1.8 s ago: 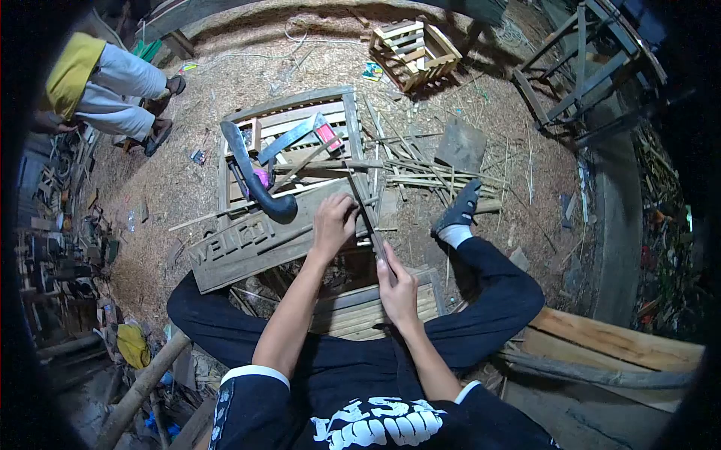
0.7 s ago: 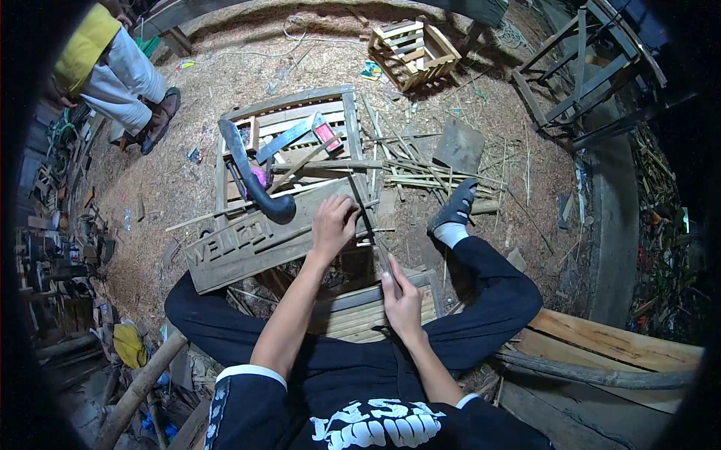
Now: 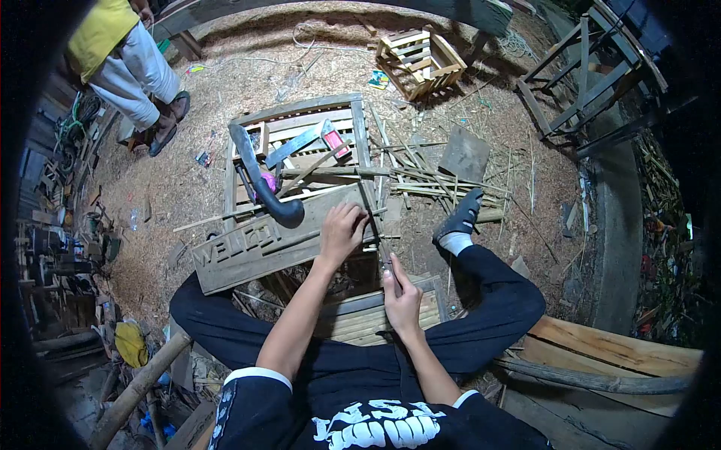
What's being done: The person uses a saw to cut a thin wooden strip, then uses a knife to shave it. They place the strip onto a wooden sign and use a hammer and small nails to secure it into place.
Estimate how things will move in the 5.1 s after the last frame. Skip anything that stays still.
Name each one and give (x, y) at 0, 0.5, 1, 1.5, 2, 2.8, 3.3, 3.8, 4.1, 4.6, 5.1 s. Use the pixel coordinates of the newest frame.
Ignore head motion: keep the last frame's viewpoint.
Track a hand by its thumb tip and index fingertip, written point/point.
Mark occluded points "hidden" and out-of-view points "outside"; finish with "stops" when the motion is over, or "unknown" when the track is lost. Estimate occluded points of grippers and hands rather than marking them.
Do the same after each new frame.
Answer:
hand saw with brown handle: (376, 236) (351, 208) (352, 212) (380, 220) (379, 222) (395, 234) (344, 168) (300, 160) (306, 164) stops
long thin wooden strip: (312, 235) (279, 224) (286, 230) (318, 225) (317, 226) (318, 226) (260, 226) (235, 238) (236, 243) (235, 243) (236, 236)
left hand: (367, 215)/(362, 213) (332, 201)/(332, 189) (338, 205)/(336, 197) (365, 210)/(366, 203) (369, 210)/(365, 206) (368, 204)/(362, 203) (312, 208)/(307, 202) (278, 213)/(274, 203) (285, 220)/(281, 210) (284, 228)/(279, 213) (287, 226)/(280, 216)
right hand: (387, 269)/(395, 247) (374, 264)/(378, 241) (369, 262)/(375, 242) (392, 261)/(398, 243) (393, 262)/(398, 245) (409, 275)/(416, 254) (364, 213)/(369, 187) (323, 187)/(313, 165) (298, 212)/(289, 195) (302, 219)/(290, 205) (304, 222)/(298, 213)

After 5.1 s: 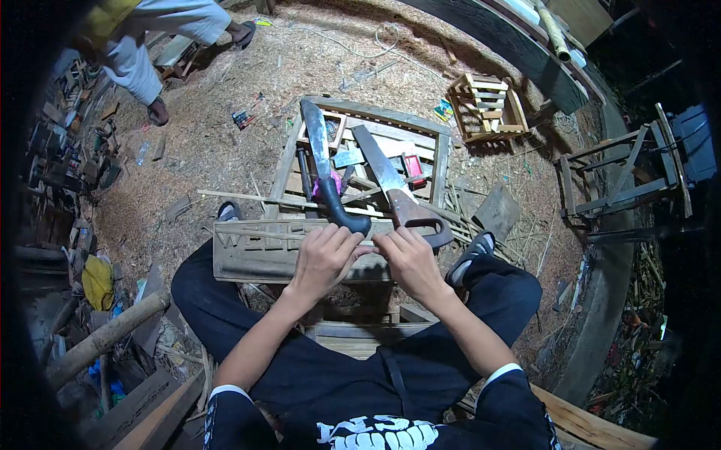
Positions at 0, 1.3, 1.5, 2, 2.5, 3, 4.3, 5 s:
long thin wooden strip: (295, 237) (294, 246) (295, 246) (290, 252) (286, 228) (295, 231) (380, 185) (381, 179)
short cut piece of wooden strip: hidden hidden hidden hidden hidden (385, 246) (400, 224) (358, 243)
left hand: (361, 247)/(358, 235) (351, 245)/(358, 229) (350, 244)/(357, 226) (356, 238)/(357, 224) (353, 258)/(356, 248) (360, 251)/(368, 238) (361, 245)/(379, 223) (329, 257)/(319, 209)
right hand: (380, 250)/(377, 238) (377, 234)/(371, 229) (380, 235)/(372, 228) (377, 231)/(375, 222) (380, 263)/(369, 254) (386, 258)/(386, 242) (401, 232)/(403, 215) (354, 255)/(357, 229)

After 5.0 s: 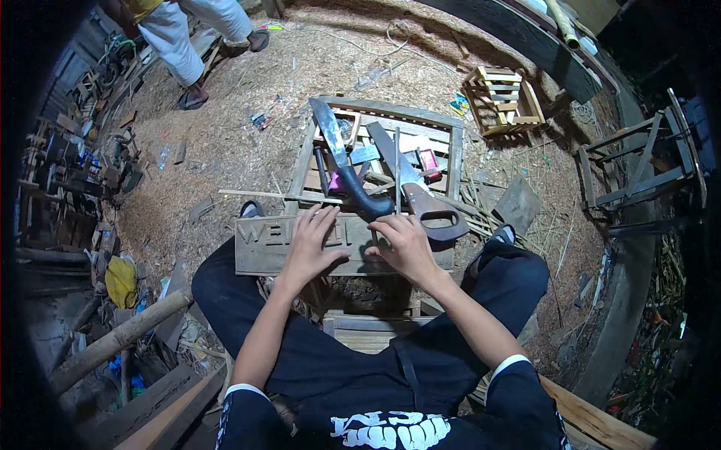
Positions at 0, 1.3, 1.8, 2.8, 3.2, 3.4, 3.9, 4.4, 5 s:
short cut piece of wooden strip: (374, 235) (355, 242) stops
left hand: (346, 250)/(336, 204) (345, 256)/(343, 225) (345, 256)/(344, 226) (340, 261)/(336, 219) (340, 262)/(336, 222) (343, 261)/(341, 223) (346, 257)/(347, 225) (346, 258)/(345, 221) (329, 270)/(316, 223)
right hand: (370, 247)/(373, 221) (358, 247)/(356, 234) (363, 247)/(358, 235) (358, 250)/(357, 236) (357, 248)/(356, 235) (358, 248)/(357, 235) (360, 247)/(357, 235) (360, 247)/(357, 234) (369, 250)/(366, 234)

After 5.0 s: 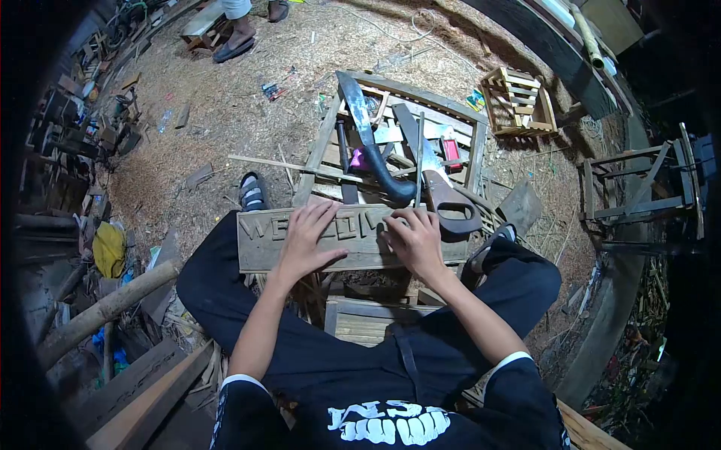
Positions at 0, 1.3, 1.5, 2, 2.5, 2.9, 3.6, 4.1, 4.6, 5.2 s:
left hand: (343, 250)/(336, 199) (361, 264)/(377, 197) (362, 261)/(372, 191) (356, 236)/(359, 197) stops
right hand: (388, 233)/(388, 217) (421, 223)/(415, 210) (415, 222)/(412, 209) (391, 225)/(388, 213) (383, 225)/(378, 213) (384, 225)/(378, 213) (385, 228)/(382, 214) (390, 233)/(386, 219) (392, 232)/(386, 216) (384, 229)/(381, 214)

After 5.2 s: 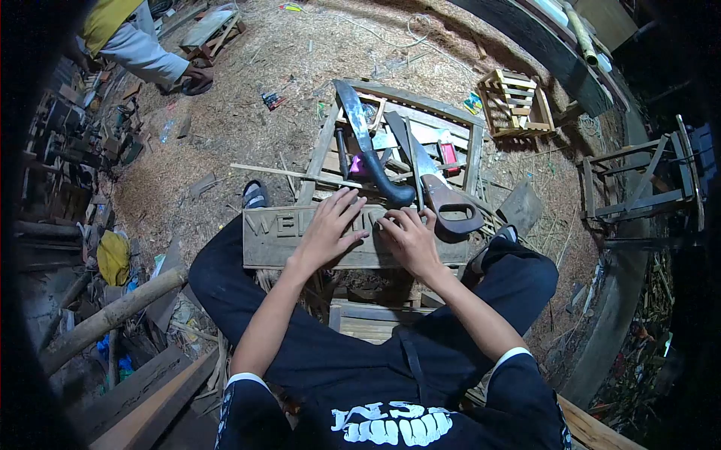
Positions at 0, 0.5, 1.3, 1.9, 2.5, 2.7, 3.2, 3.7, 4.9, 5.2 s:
large knife with curved black handle: (366, 147) (366, 147) (364, 139) (394, 135) (421, 135) stops
left hand: (365, 233)/(364, 195) (371, 229)/(374, 193) (365, 184)/(365, 152) (360, 169)/(361, 139) (358, 169)/(357, 143) (352, 162)/(349, 134) (337, 147)/(332, 119) (343, 149)/(340, 122) (381, 211)/(385, 204) (368, 206)/(367, 201)
right hand: (384, 233)/(381, 218) (396, 228)/(395, 216) (383, 191)/(386, 163) (403, 181)/(402, 144) (417, 169)/(426, 138) (395, 161)/(397, 142) (355, 115)/(355, 108) (360, 108)/(361, 104) (409, 195)/(417, 177) (425, 192)/(434, 158)

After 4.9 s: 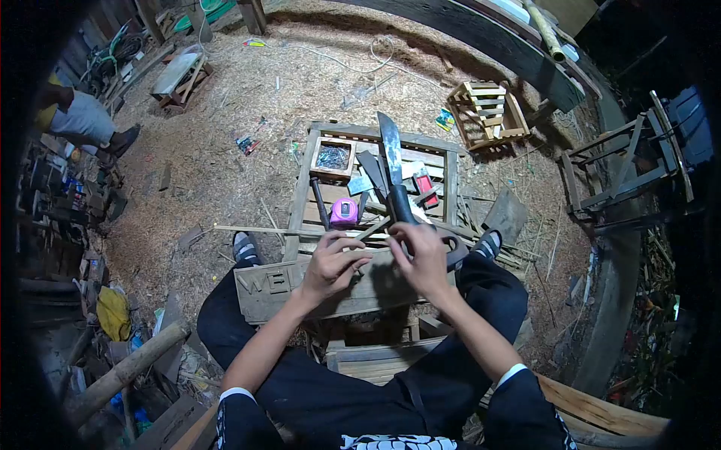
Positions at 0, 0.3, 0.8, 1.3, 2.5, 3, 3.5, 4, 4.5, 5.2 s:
hand saw with brown handle: (408, 205) (408, 205) (402, 202) (399, 198) (397, 215) (412, 218) (404, 221) stops
small hammer with wooden handle: hidden hidden hidden hidden (423, 217) (447, 219) (458, 216) (489, 201) (487, 213) (378, 230)
left hand: (365, 262)/(368, 255) (352, 257)/(350, 253) (346, 254)/(345, 251) (356, 254)/(354, 252) (399, 270)/(396, 262) (431, 287)/(438, 278) (421, 284)/(426, 274) (432, 281)/(432, 275) (428, 271)/(424, 264) (347, 272)/(347, 266)
right hand: (389, 243)/(395, 224) (405, 233)/(410, 198) (421, 228)/(418, 204) (407, 244)/(416, 188) (435, 228)/(427, 215) (451, 226)/(446, 214) (472, 232)/(477, 224) (497, 231)/(506, 220) (484, 241)/(484, 234) (393, 261)/(396, 234)

